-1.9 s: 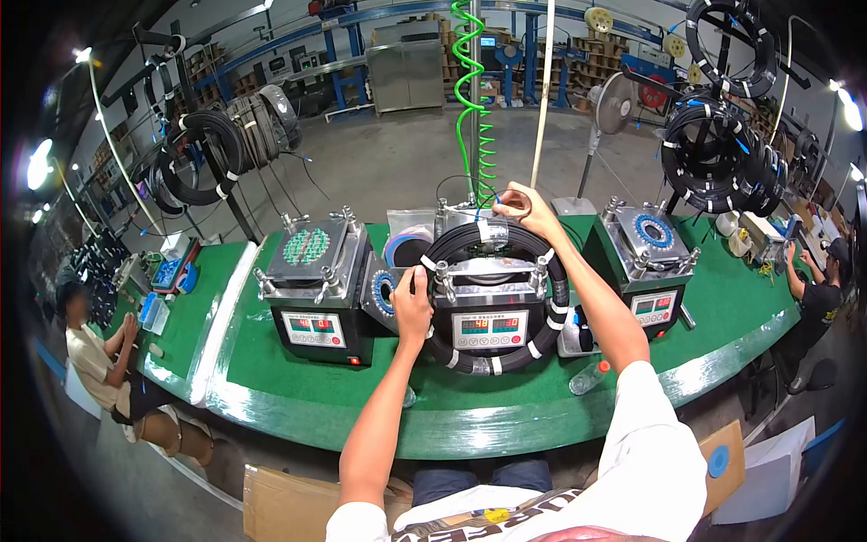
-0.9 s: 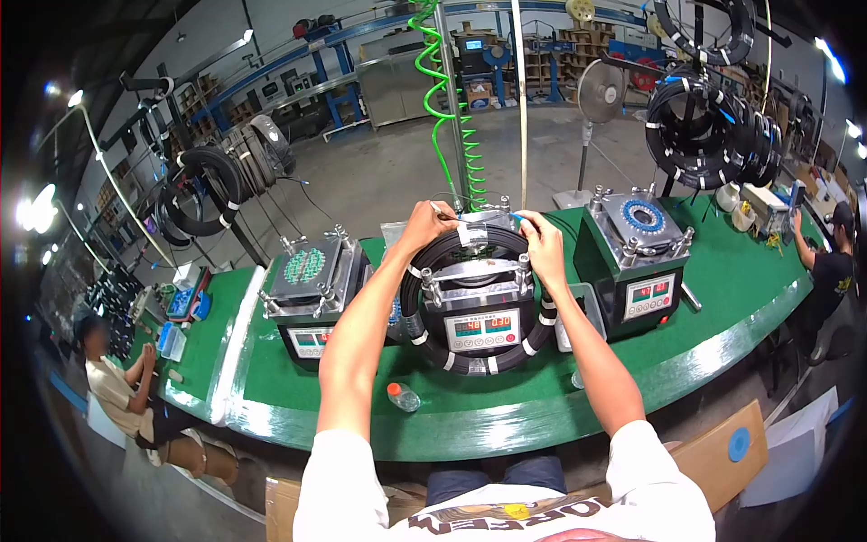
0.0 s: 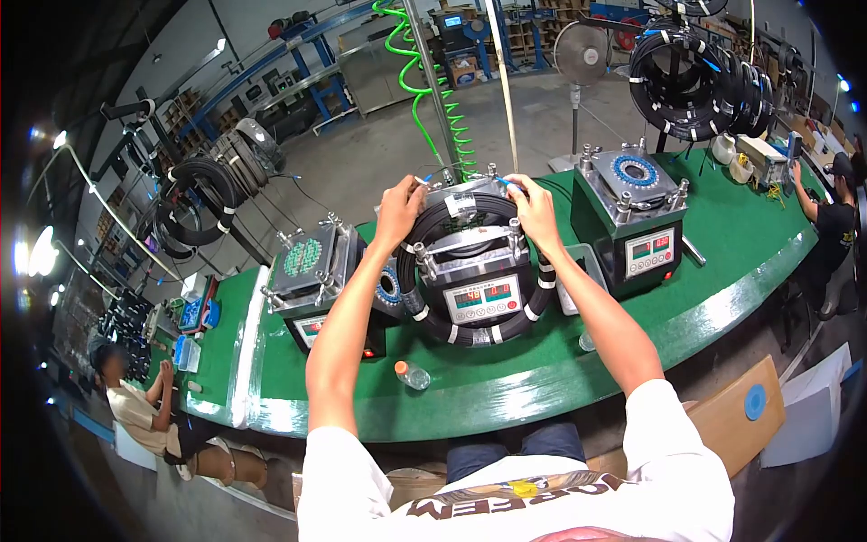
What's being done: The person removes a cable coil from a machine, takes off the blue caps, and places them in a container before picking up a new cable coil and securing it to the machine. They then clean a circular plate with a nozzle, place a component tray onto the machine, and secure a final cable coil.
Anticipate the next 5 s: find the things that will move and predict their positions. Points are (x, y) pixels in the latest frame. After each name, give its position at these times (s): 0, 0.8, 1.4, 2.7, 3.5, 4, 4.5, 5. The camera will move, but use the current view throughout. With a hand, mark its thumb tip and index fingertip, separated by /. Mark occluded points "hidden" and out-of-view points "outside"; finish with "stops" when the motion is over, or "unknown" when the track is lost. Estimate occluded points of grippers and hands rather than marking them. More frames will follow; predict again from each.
black cable coil with white tape and blue connectors: (475, 268) (472, 264) (577, 231) (657, 213) stops
left hand: (427, 187)/(423, 188) (407, 196)/(401, 200) (515, 124)/(504, 129) (611, 160)/(603, 164) (614, 167)/(608, 172) stops
right hand: (513, 187)/(508, 183) (516, 180)/(516, 182) (643, 131)/(644, 132) (668, 154)/(665, 153) (640, 151)/(639, 144) stops

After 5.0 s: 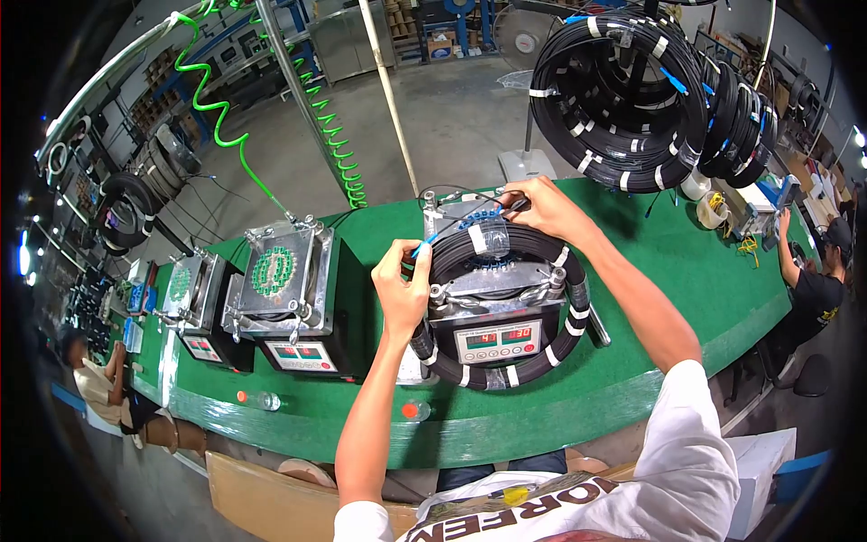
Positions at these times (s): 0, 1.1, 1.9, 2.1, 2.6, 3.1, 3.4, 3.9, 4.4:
left hand: (425, 247)/(420, 249) (428, 246)/(423, 248) (467, 210)/(454, 204) (477, 210)/(469, 203) (476, 216)/(475, 203) (477, 211)/(464, 204) (474, 218)/(460, 215) (419, 285)/(417, 266) (428, 332)/(400, 313)
right hand: (507, 215)/(504, 204) (499, 218)/(507, 208) (584, 280)/(572, 271) (580, 315)/(582, 297) (580, 315)/(582, 296) (581, 315)/(582, 297) (581, 314)/(580, 298) (570, 210)/(560, 207) (523, 175)/(523, 188)

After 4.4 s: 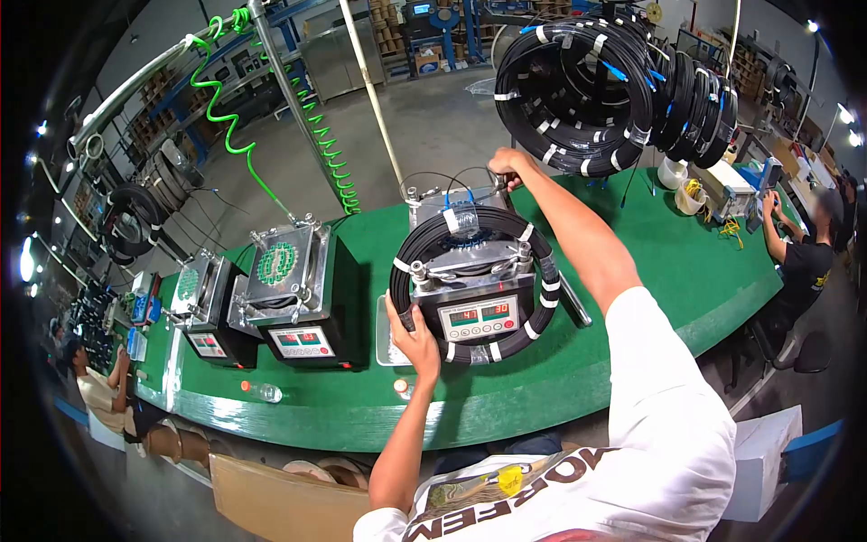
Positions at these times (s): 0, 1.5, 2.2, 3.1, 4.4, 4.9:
left hand: (414, 308)/(389, 293) (413, 308)/(387, 293) (441, 188)/(438, 192) (403, 181)/(406, 181) (405, 282)/(395, 279) (407, 293)/(399, 293)
right hand: (496, 171)/(497, 183) (496, 162)/(501, 159) (548, 281)/(548, 271) (540, 297)/(551, 283) (540, 297)/(552, 281) (531, 314)/(545, 301)

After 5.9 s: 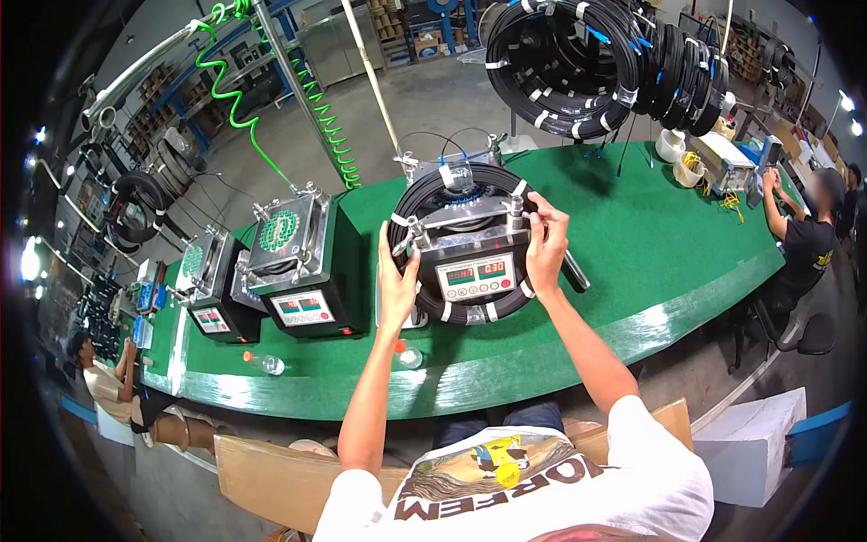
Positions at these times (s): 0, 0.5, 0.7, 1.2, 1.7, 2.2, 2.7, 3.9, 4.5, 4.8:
left hand: (416, 251)/(389, 226) (426, 282)/(388, 263) (426, 280)/(389, 262) (428, 283)/(388, 262) (405, 244)/(388, 220) (401, 227)/(400, 207) (406, 237)/(392, 227) (397, 151)/(400, 165) (414, 170)/(407, 169) (400, 167)/(409, 174)
right hand: (536, 215)/(538, 215) (537, 218)/(542, 209) (534, 223)/(545, 209) (534, 219)/(544, 220) (531, 229)/(554, 203) (502, 285)/(511, 235) (519, 246)/(539, 214) (494, 130)/(491, 138) (502, 138)/(504, 141) (503, 129)/(491, 141)

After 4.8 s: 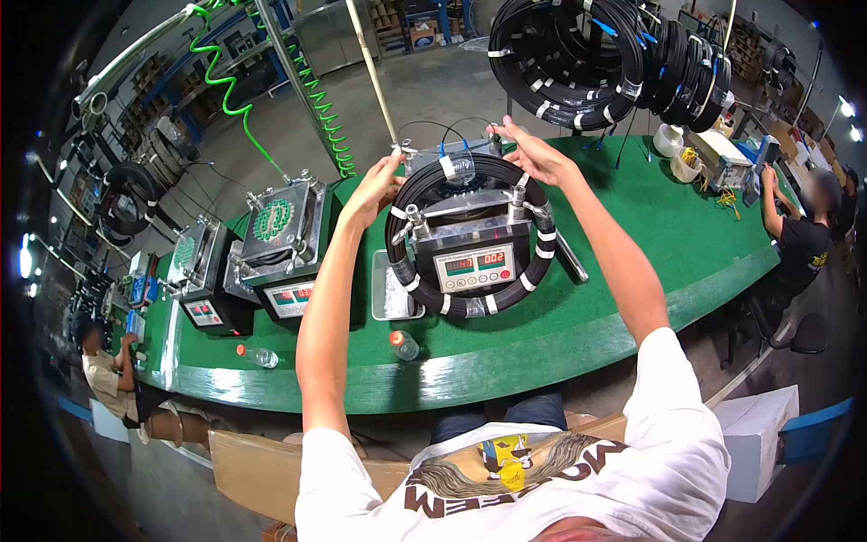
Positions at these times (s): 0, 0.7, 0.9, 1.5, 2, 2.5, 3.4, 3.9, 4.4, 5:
left hand: (399, 155)/(408, 162) (393, 203)/(401, 208) (393, 197)/(404, 214) (381, 230)/(409, 253) (408, 251)/(394, 245) (387, 236)/(395, 248) (361, 219)/(362, 220) (149, 225)/(157, 224) (165, 272)/(173, 260) (152, 275)/(163, 259)
right hand: (506, 118)/(492, 130) (520, 166)/(519, 187) (524, 167)/(522, 190) (546, 209)/(533, 225) (535, 244)/(550, 227) (549, 225)/(545, 223) (545, 148)/(537, 154) (273, 119)/(273, 116) (192, 243)/(196, 236) (187, 241)/(189, 246)

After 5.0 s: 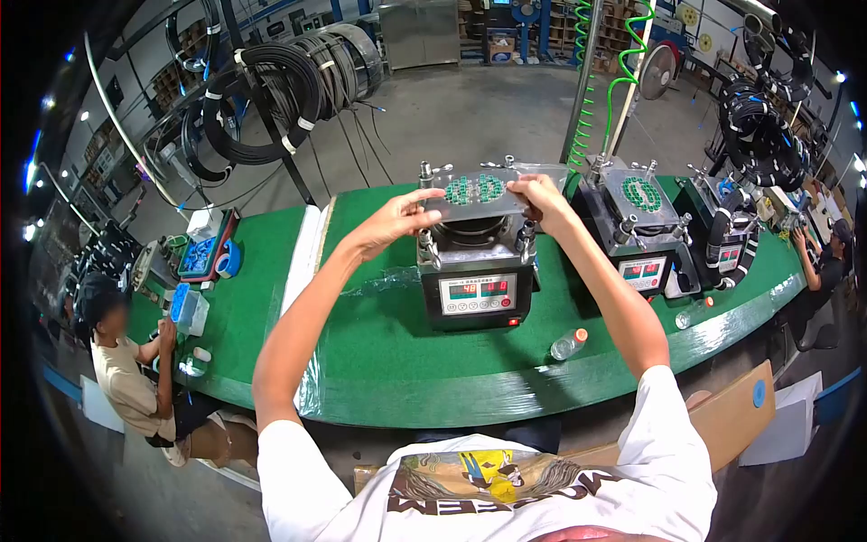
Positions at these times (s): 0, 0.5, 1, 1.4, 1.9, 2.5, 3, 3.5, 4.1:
square metal plate with green connector ring: (474, 192) (455, 158) (423, 153) stops
metal spray nozzle on green coiled hose: hidden hidden hidden hidden (578, 165) (563, 310) (539, 179) (484, 166) (524, 173)
left hand: (439, 217)/(444, 198) (419, 195)/(427, 172) (408, 183)/(394, 177) (422, 201)/(415, 173) (424, 201)/(417, 174) (423, 203)/(408, 179) stops
right hand: (509, 183)/(510, 190) (481, 138)/(480, 138) (632, 149)/(635, 139) (600, 155)/(601, 141) (594, 112)/(601, 117) (560, 266)/(555, 252) (523, 171)/(533, 154) (476, 157)/(486, 143) (509, 162)/(521, 157)

